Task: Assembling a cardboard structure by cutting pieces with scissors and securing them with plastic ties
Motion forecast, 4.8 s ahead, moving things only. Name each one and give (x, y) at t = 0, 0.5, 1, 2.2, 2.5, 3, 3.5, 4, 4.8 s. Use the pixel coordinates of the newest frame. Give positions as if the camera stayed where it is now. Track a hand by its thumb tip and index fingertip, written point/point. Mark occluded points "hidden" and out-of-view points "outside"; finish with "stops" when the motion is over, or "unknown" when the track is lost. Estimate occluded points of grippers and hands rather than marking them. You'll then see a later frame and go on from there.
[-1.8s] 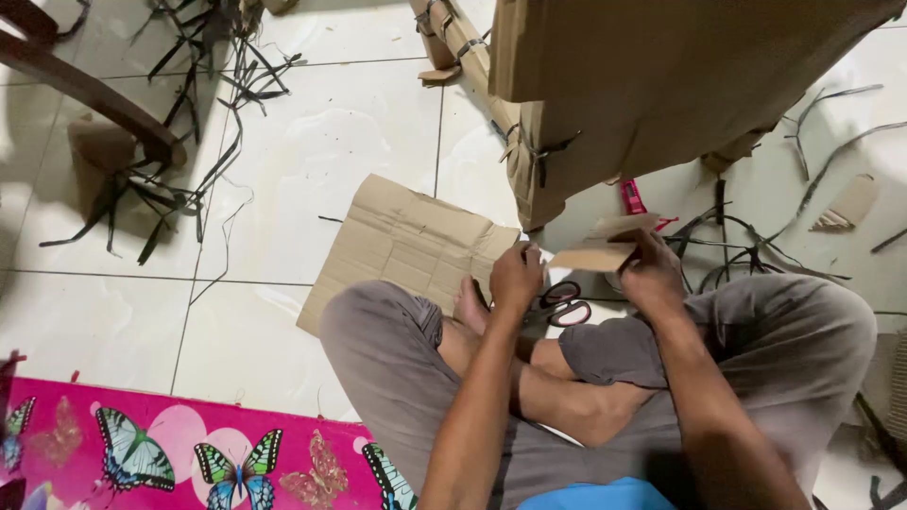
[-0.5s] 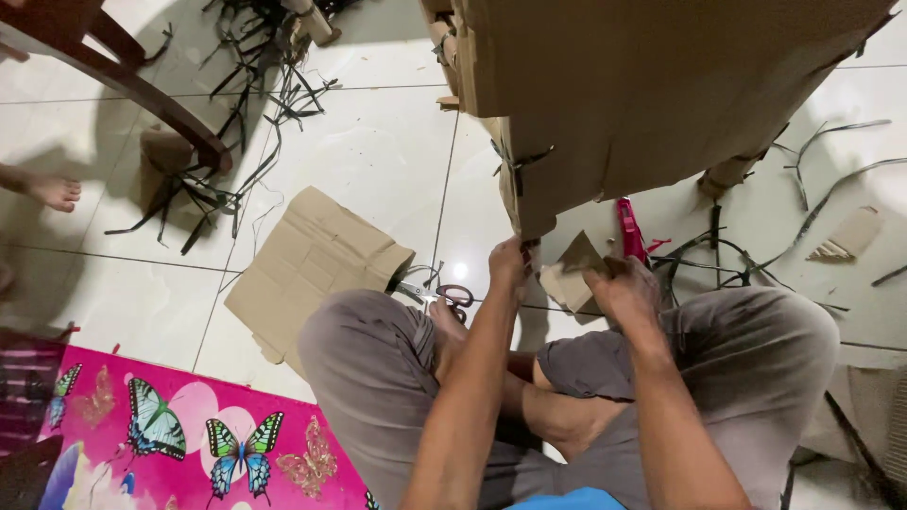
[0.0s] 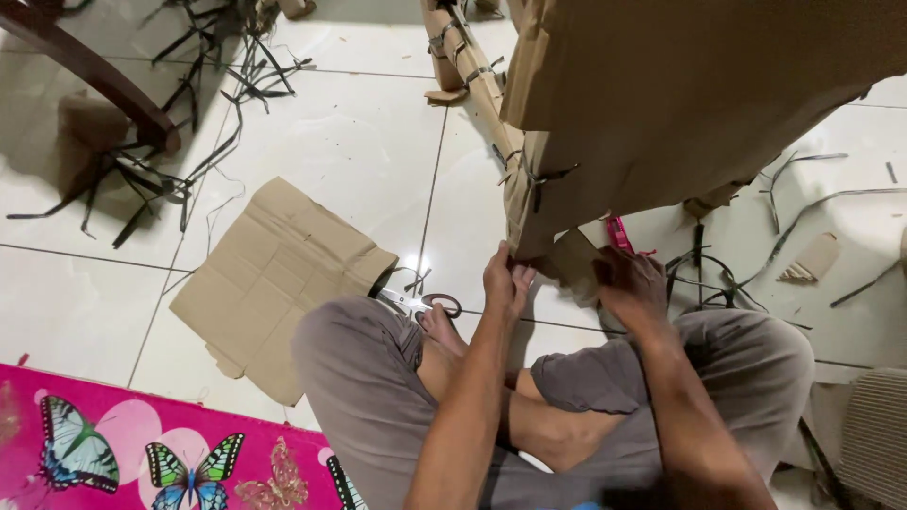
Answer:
small cardboard piece: (571, 264) (546, 260) (544, 258) (556, 252) (555, 252) (544, 245) (539, 257) (530, 247) (536, 247)
left hand: (505, 237)/(515, 242) (503, 234)/(512, 245) (510, 256)/(509, 244) (507, 249)/(505, 236) (505, 249)/(506, 237) (503, 236)/(507, 227) (503, 227)/(500, 213) (543, 241)/(503, 201) (549, 240)/(528, 189)
right hand: (591, 269)/(597, 264) (557, 252)/(566, 253) (554, 248)/(558, 244) (583, 240)/(589, 226) (581, 236)/(590, 229) (573, 231)/(577, 226) (565, 236)/(567, 235) (553, 228)/(551, 220) (556, 262)/(554, 247)

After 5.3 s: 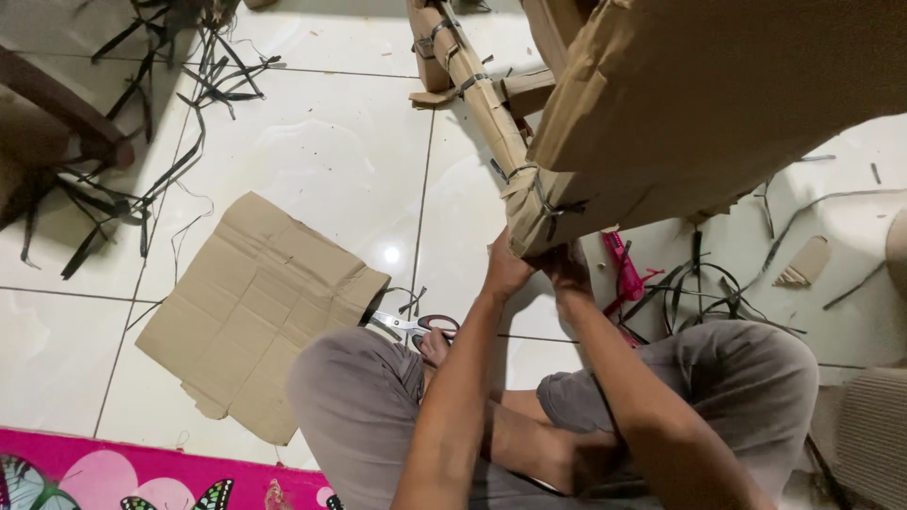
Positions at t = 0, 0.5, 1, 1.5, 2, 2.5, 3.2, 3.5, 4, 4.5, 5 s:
black plastic tie: hidden hidden hidden hidden hidden hidden (606, 310) (606, 265) (583, 266) (547, 327) (539, 360)
right hand: (560, 265)/(561, 258) (533, 281)/(558, 248) (505, 249)/(543, 242) (521, 260)/(541, 255) (523, 265)/(550, 246) (543, 265)/(551, 253) (620, 296)/(627, 298) (609, 298)/(606, 290) (589, 284)/(597, 282) (565, 316)/(560, 329) (626, 305)/(629, 303)

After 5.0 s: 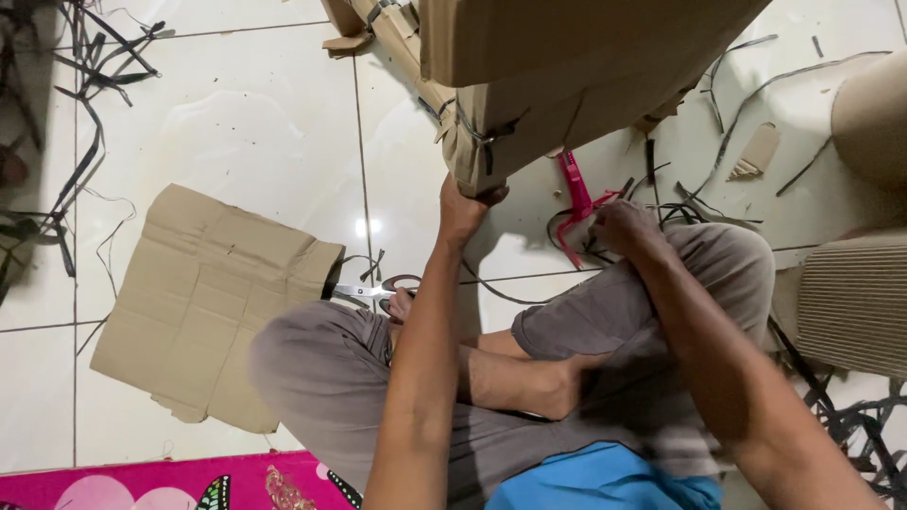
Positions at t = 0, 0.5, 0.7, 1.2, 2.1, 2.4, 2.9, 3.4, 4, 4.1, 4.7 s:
small cardboard piece: (489, 194) (486, 194) (489, 194) (490, 195) (476, 207) (473, 205) (477, 199) (478, 199) (459, 203) stops
black plastic tie: (513, 297) (504, 295) (500, 290) (530, 195) (506, 196) (499, 192) (436, 169) (439, 194) (462, 215) (462, 213) (479, 220)
left hand: (501, 192)/(476, 163) (501, 191)/(475, 164) (502, 192)/(477, 169) (501, 194)/(477, 161) (456, 156)/(465, 152) (448, 147)/(460, 152) (435, 154)/(457, 160) (428, 187)/(444, 174) (435, 207)/(451, 191) (439, 206)/(454, 190) (453, 213)/(473, 219)
right hand: (590, 227)/(593, 224) (549, 241)/(560, 236) (516, 263)/(517, 260) (527, 203)/(519, 217) (514, 197)/(506, 192) (512, 180)/(506, 176) (500, 182)/(501, 174) (500, 203)/(498, 191) (485, 218)/(477, 217) stops

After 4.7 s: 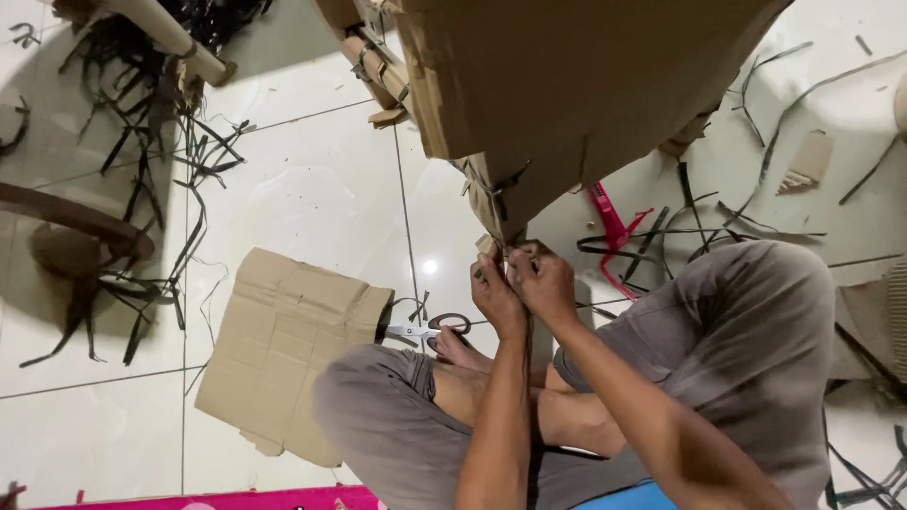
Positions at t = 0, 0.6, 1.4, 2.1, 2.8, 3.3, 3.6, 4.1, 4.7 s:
left hand: (479, 254)/(499, 258) (506, 256)/(518, 265) (502, 263)/(505, 271) (501, 283)/(501, 269) (504, 260)/(507, 250) (506, 252)/(510, 255) stops
right hand: (516, 251)/(511, 258) (520, 267)/(510, 263) (511, 299)/(508, 304) (505, 255)/(515, 257) (525, 269)/(520, 269) (533, 268)/(533, 267) (526, 249)/(525, 249) (524, 251)/(529, 251) (513, 242)/(517, 245)

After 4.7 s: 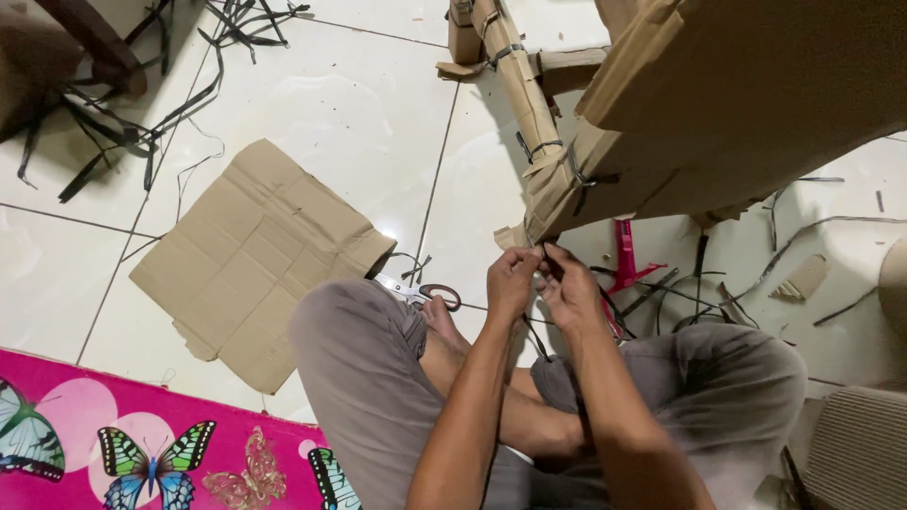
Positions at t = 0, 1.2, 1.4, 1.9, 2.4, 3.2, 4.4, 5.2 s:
left hand: (540, 251)/(541, 255) (539, 249)/(539, 258) (536, 249)/(540, 266) (522, 230)/(527, 239) (521, 205)/(529, 221) (513, 198)/(516, 209) (515, 197)/(517, 204) (522, 223)/(525, 242)
right hand: (547, 246)/(546, 251) (555, 259)/(559, 269) (561, 265)/(561, 267) (559, 252)/(563, 267) (564, 277)/(563, 288) (567, 285)/(558, 291) (554, 268)/(546, 274) (565, 279)/(550, 277)

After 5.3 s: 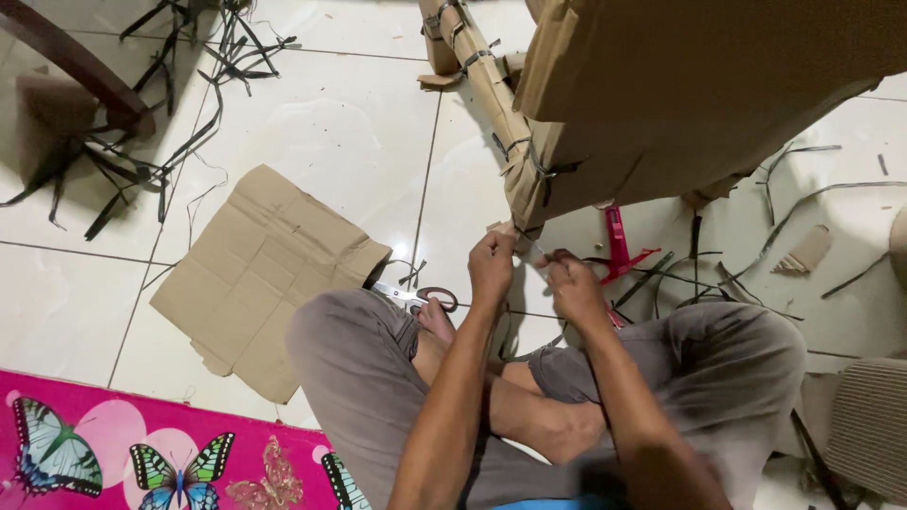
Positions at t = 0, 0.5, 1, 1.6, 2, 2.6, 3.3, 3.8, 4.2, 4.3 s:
black plastic tie: (527, 241) (530, 240) (519, 246) (508, 241) (513, 241) stops
left hand: (510, 232)/(511, 248) (513, 248)/(520, 255) (510, 245)/(515, 243) (504, 258)/(509, 251) (511, 265)/(514, 256) (508, 259)/(508, 246) (512, 238)/(520, 241) (509, 240)/(518, 242) (511, 249)/(497, 234) (518, 240)/(504, 231)
right hand: (550, 267)/(538, 268) (552, 263)/(540, 269) (527, 258)/(518, 252) (513, 251)/(515, 243) (508, 246)/(517, 251) (514, 248)/(522, 253) (510, 258)/(513, 249) (508, 258)/(519, 252) (515, 258)/(515, 255) (519, 259)/(516, 253)

